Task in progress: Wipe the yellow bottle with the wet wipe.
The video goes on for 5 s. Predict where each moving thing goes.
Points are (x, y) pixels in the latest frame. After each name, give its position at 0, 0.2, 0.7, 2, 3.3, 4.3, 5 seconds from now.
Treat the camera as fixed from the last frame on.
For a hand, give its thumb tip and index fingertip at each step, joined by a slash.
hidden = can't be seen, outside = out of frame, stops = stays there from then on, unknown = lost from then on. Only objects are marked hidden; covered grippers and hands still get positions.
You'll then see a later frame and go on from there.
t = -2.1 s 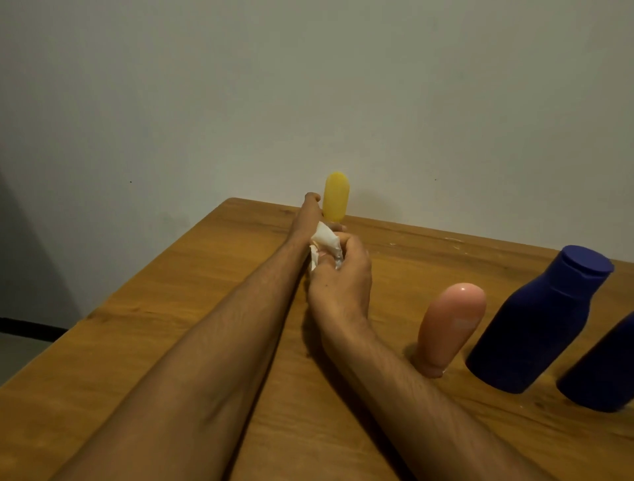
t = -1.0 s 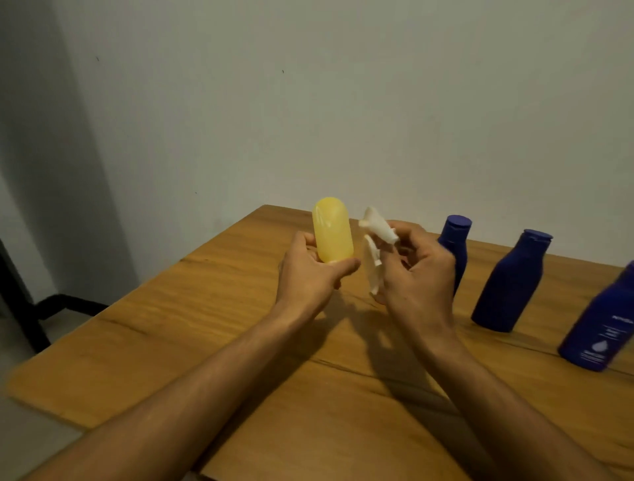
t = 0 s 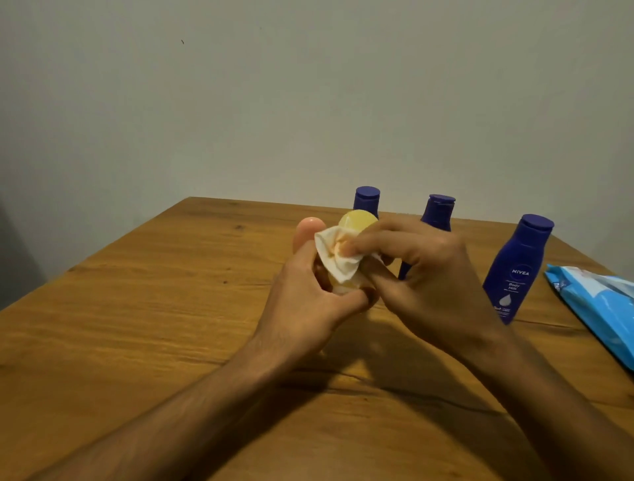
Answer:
yellow squeeze bottle with white cap: (354, 255) (355, 263) (366, 252) (350, 247) (351, 252) (360, 261) (361, 257)
white wet wipe: (338, 252) (350, 236) (330, 281) (375, 252) (329, 265) (369, 220) (377, 219)
left hand: (379, 292)/(352, 243) (379, 299)/(355, 260) (369, 293)/(356, 269) (370, 282)/(345, 259) (358, 298)/(344, 256) (378, 295)/(347, 267) (380, 293)/(349, 261)
right hand: (360, 257)/(350, 237) (363, 252)/(355, 231) (343, 288)/(331, 271) (382, 250)/(371, 231) (337, 287)/(332, 272) (376, 263)/(368, 221) (382, 261)/(377, 217)

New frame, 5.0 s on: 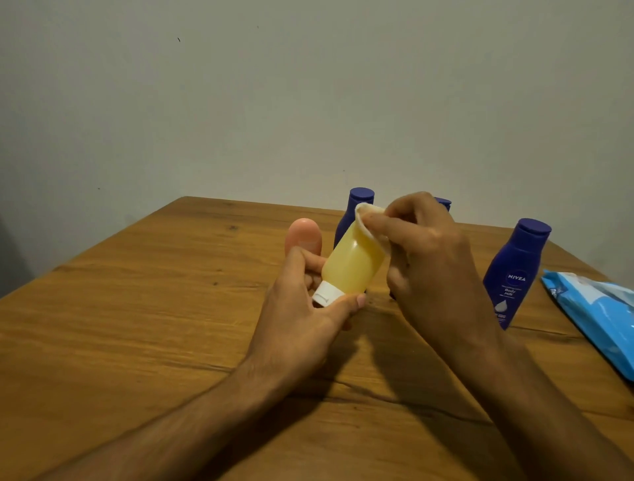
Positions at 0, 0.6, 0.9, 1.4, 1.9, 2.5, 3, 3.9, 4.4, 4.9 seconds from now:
yellow squeeze bottle with white cap: (352, 260) (334, 253) (343, 261) (345, 265) (343, 266) (333, 245) (336, 237) (367, 266) (359, 272) (353, 269)
white wet wipe: (369, 220) (352, 253) (362, 233) (349, 242) (343, 249) (366, 248) (400, 224) (392, 230) (370, 241) (366, 261)
left hand: (371, 297)/(340, 263) (351, 285)/(325, 261) (360, 296)/(330, 267) (363, 299)/(337, 268) (360, 299)/(337, 268) (339, 263)/(339, 261) (314, 245)/(368, 260) (366, 291)/(384, 308) (371, 291)/(383, 318) (364, 297)/(370, 315)
right hand: (374, 264)/(370, 219) (360, 258)/(348, 232) (369, 247)/(363, 222) (357, 273)/(351, 246) (354, 277)/(348, 251) (374, 249)/(360, 223) (411, 216)/(413, 179) (398, 227)/(396, 197) (379, 245)/(365, 218) (374, 252)/(356, 226)

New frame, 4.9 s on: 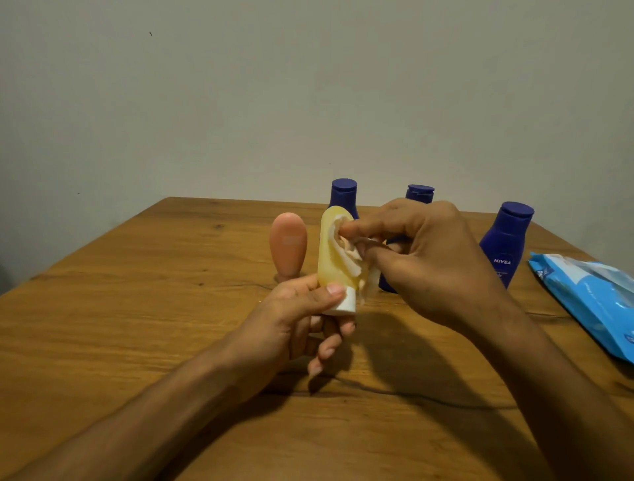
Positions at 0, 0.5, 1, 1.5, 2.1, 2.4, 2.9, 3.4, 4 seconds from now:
yellow squeeze bottle with white cap: (336, 261) (338, 259) (335, 258) (335, 262) (333, 263) (340, 269) (346, 276) (340, 280) (343, 276)
white wet wipe: (349, 252) (326, 271) (316, 280) (316, 265) (321, 251) (341, 234) (345, 220) (333, 241) (361, 234)
left hand: (348, 288)/(356, 307) (350, 302)/(356, 314) (349, 306)/(352, 319) (354, 309)/(351, 325) (346, 304)/(350, 312) (354, 309)/(352, 313) (365, 317)/(367, 301) (357, 310)/(357, 307) (361, 317)/(362, 317)
right hand: (357, 243)/(337, 217) (340, 271)/(318, 256) (331, 285)/(312, 276) (337, 272)/(313, 262) (335, 258)/(320, 237) (347, 239)/(337, 214) (355, 225)/(346, 195) (348, 254)/(329, 226) (368, 218)/(360, 192)

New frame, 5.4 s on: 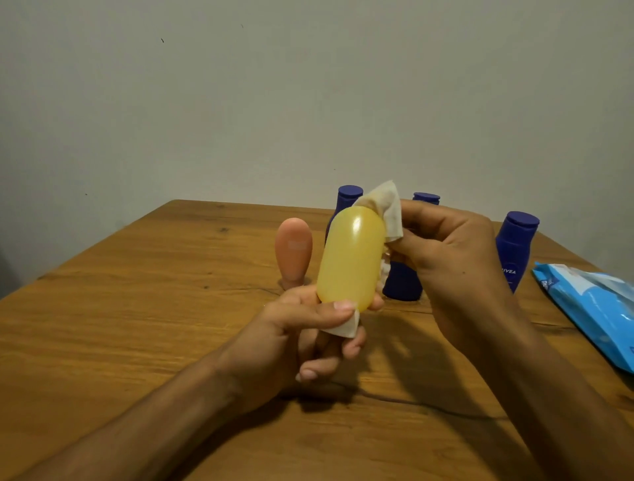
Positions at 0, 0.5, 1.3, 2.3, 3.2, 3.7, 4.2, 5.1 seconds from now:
yellow squeeze bottle with white cap: (351, 269) (358, 280) (336, 275) (334, 262) (293, 245) (287, 249) (273, 241) (262, 255)
white wet wipe: (387, 213) (357, 222) (337, 246) (364, 247) (335, 241) (325, 250) (322, 253) (299, 277)
left hand: (357, 312)/(384, 308) (364, 323)/(379, 328) (356, 307)/(353, 321) (334, 286)/(355, 272) (294, 244)/(311, 227) (305, 248)/(304, 232) (301, 250)/(260, 211) (284, 246)/(256, 240)
right hand: (382, 220)/(374, 198) (371, 259)/(364, 219) (346, 265)/(335, 234) (369, 238)/(362, 212) (345, 238)/(343, 205) (332, 254)/(331, 232) (329, 256)/(322, 232) (319, 300)/(299, 279)

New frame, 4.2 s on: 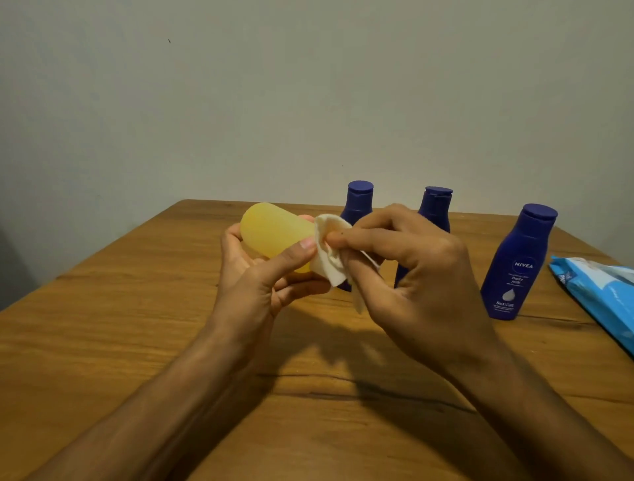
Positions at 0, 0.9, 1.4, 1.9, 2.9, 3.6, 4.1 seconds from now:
yellow squeeze bottle with white cap: (283, 238) (273, 252) (287, 239) (281, 224) (285, 235) (286, 240) (278, 249)
white wet wipe: (334, 249) (311, 274) (341, 267) (339, 262) (344, 273) (331, 254) (328, 265)
left hand: (313, 246)/(270, 209) (295, 243)/(266, 238) (310, 241)/(276, 216) (318, 234)/(258, 199) (312, 242)/(266, 208) (325, 259)/(278, 212) (294, 239)/(265, 229)
right hand: (341, 252)/(333, 229) (331, 297)/(310, 276) (344, 275)/(337, 241) (342, 266)/(342, 239) (349, 264)/(355, 250) (332, 264)/(331, 243) (326, 268)/(329, 251)

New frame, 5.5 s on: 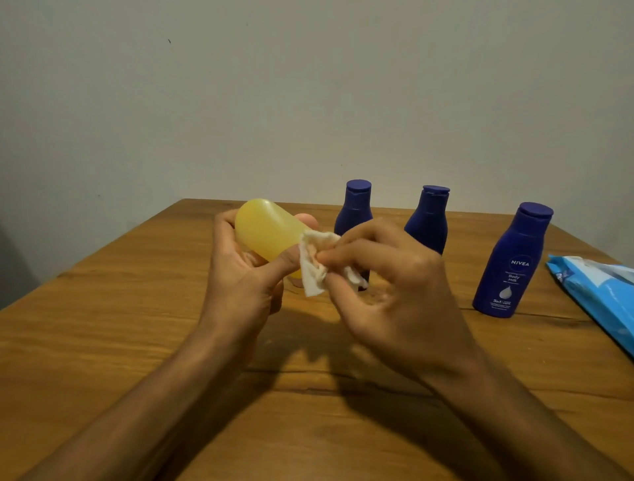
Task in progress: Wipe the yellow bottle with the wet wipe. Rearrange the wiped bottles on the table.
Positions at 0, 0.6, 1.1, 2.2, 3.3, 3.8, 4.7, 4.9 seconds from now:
yellow squeeze bottle with white cap: (276, 234) (276, 244) (279, 237) (258, 255) (264, 263) stops
white wet wipe: (320, 260) (312, 267) (318, 292) (333, 305) (591, 365) outside outside hidden
blue Nivea lotion bottle: (512, 261) (512, 261) (512, 261) (512, 261) (512, 261) (513, 249) (517, 205) (509, 193)
left hand: (310, 247)/(270, 210) (301, 240)/(269, 222) (312, 245)/(263, 203) (274, 269)/(243, 218) (484, 334)/(465, 277) (536, 294)/(484, 230) (529, 235)/(489, 212) (523, 219)/(486, 200)
right hand: (324, 271)/(320, 253) (317, 280)/(318, 263) (331, 282)/(335, 265) (328, 288)/(319, 273) (619, 358)/(623, 364) outside (528, 218)/(526, 214) (522, 203)/(521, 199)

